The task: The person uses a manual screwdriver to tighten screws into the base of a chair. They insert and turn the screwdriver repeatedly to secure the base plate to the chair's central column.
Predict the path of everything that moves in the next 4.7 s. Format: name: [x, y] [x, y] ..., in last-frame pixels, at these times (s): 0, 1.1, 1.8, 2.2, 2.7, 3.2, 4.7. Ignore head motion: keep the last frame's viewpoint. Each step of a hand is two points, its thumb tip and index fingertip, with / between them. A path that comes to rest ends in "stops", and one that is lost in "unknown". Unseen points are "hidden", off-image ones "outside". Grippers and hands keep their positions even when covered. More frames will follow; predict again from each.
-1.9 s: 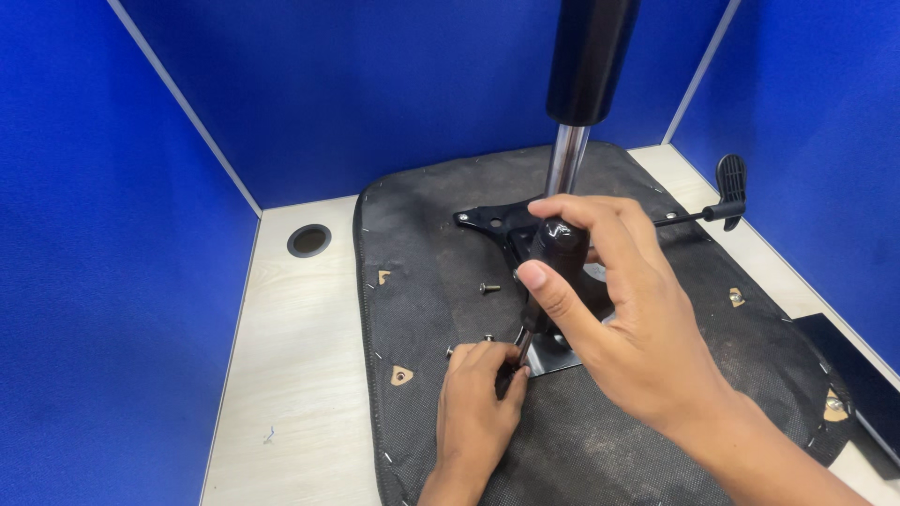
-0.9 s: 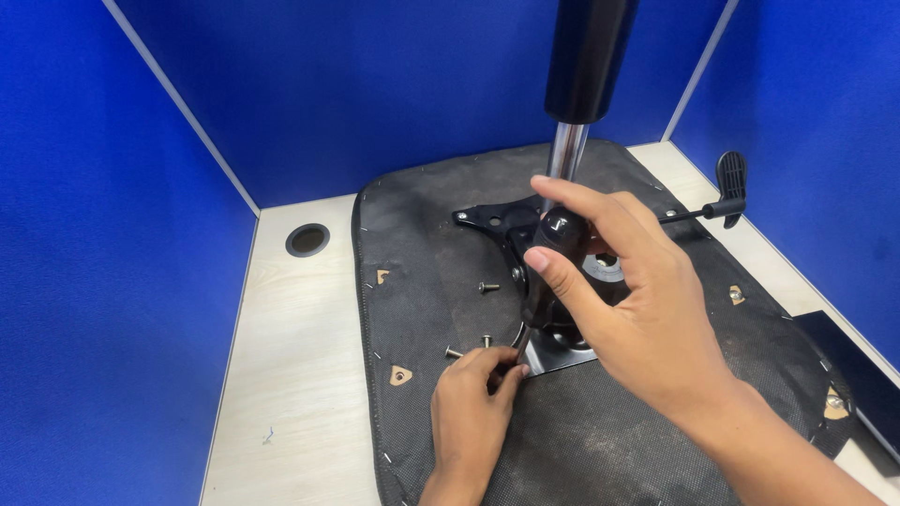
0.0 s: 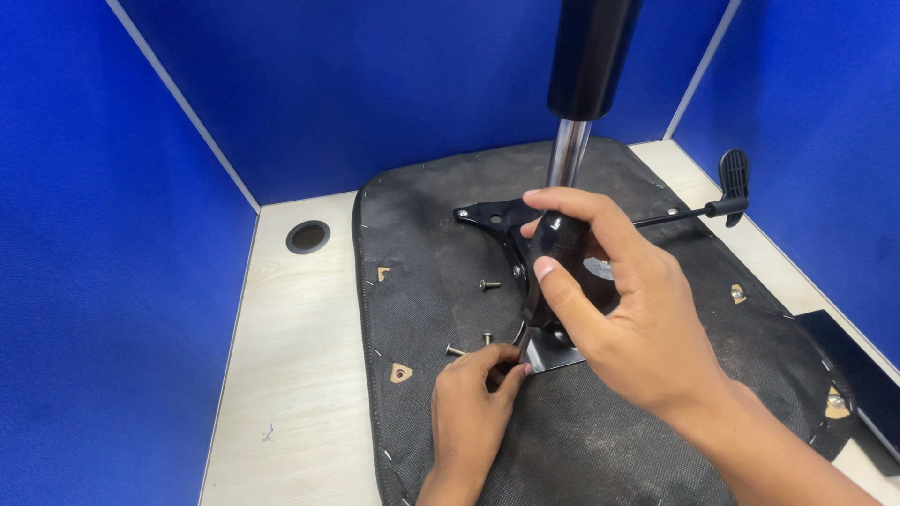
right hand: [539, 265]/[533, 201] [540, 270]/[541, 246] [535, 271]/[563, 237] [535, 277]/[557, 249] [510, 293]/[530, 258] [531, 279]/[520, 231] [568, 243]/[536, 209]

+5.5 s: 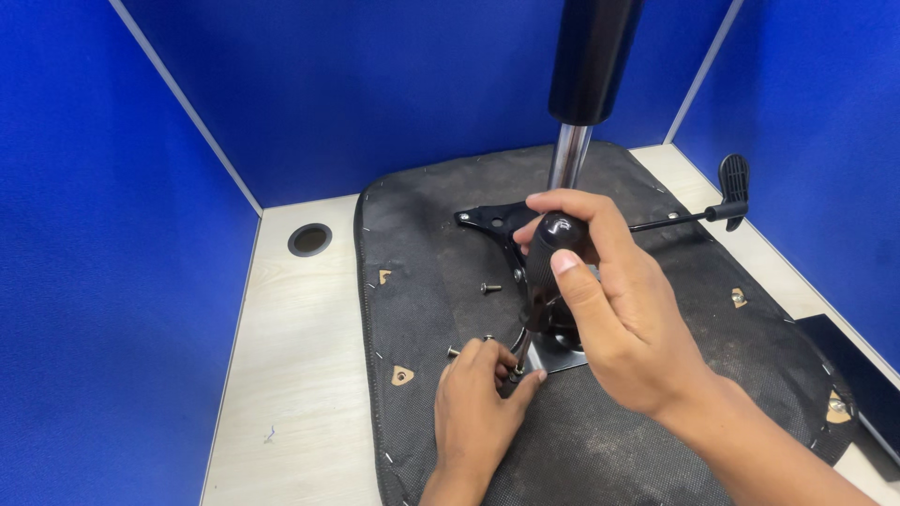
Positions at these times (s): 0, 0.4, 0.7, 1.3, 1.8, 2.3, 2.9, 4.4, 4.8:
black-handled screwdriver: [541, 294] [549, 295] [547, 312] [658, 336] [638, 353] [631, 354] [623, 360] [602, 359] [602, 359]
left hand: [541, 380]/[510, 368] [526, 377]/[518, 363] [527, 370]/[514, 369] [534, 371]/[511, 368] [532, 358]/[512, 355] [535, 372]/[513, 351] stops
right hand: [561, 260]/[538, 206] [572, 264]/[549, 226] [533, 279]/[535, 279] [686, 232]/[670, 290] [644, 273]/[630, 323] [628, 287]/[614, 330] [611, 305]/[601, 346] [587, 307]/[579, 342] [587, 310]/[576, 345]

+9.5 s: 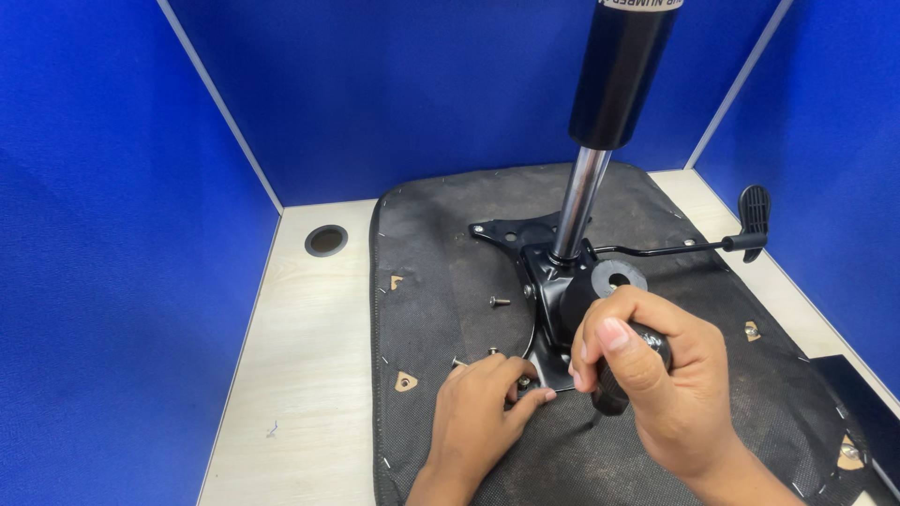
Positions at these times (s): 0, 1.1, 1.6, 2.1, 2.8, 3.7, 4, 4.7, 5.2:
left hand: [553, 395]/[529, 381] [551, 383]/[515, 384] [534, 380]/[518, 376] [551, 391]/[513, 391] [539, 382]/[516, 376] [538, 379]/[529, 371] [528, 381]/[529, 375] [540, 367]/[521, 381] [539, 382]/[516, 388]
right hand: [608, 326]/[593, 359] [608, 338]/[595, 367] [607, 342]/[594, 371] [604, 346]/[592, 375] [600, 348]/[585, 376] [597, 346]/[584, 375] [597, 348]/[585, 376] [599, 345]/[587, 373] [590, 347]/[578, 375]

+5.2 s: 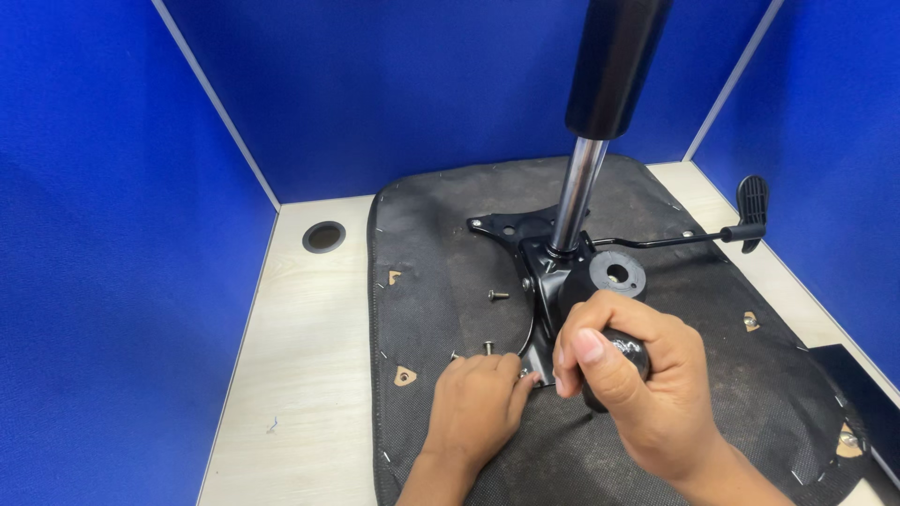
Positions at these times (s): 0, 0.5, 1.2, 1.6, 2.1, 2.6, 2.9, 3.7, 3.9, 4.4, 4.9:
black-handled screwdriver: [602, 387] [607, 389] [611, 392] [612, 391] [613, 389] [610, 391] [611, 391] [611, 391] [611, 391] [603, 387] [579, 348]
right hand: [582, 339]/[572, 368] [588, 341]/[577, 369] [593, 348]/[581, 373] [595, 343]/[583, 371] [597, 341]/[581, 369] [591, 344]/[579, 373] [592, 345]/[580, 371] [592, 344]/[579, 371] [592, 346]/[579, 373] [568, 339]/[566, 357] [553, 365]/[546, 354]

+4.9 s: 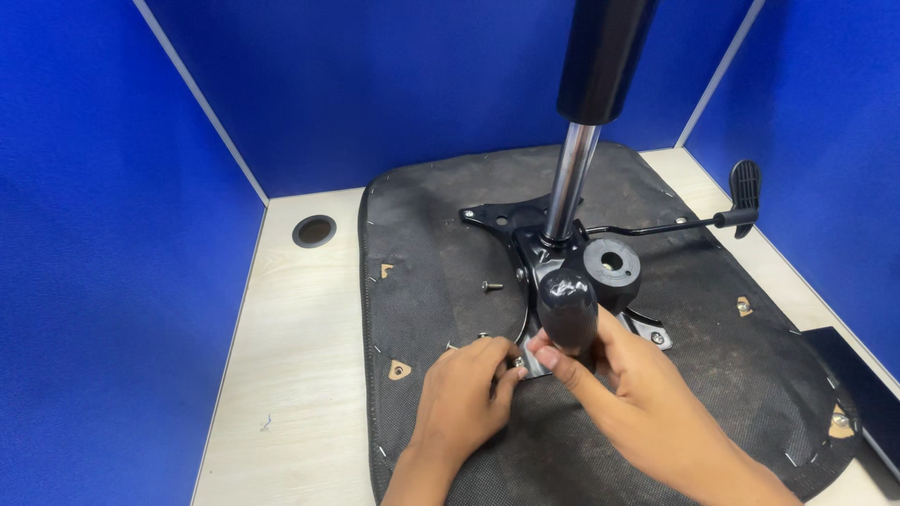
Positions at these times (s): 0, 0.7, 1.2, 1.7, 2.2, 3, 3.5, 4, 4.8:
black-handled screwdriver: [571, 337] [602, 315] [569, 266] [551, 278] [552, 292] [542, 290] [499, 296] [546, 277] [522, 290]
right hand: [545, 355]/[539, 343] [578, 341]/[576, 337] [543, 284]/[525, 280] [522, 298]/[508, 296] [526, 316]/[512, 314] [512, 311]/[507, 314] [490, 330]/[487, 295] [517, 305]/[516, 287] [506, 322]/[496, 297]

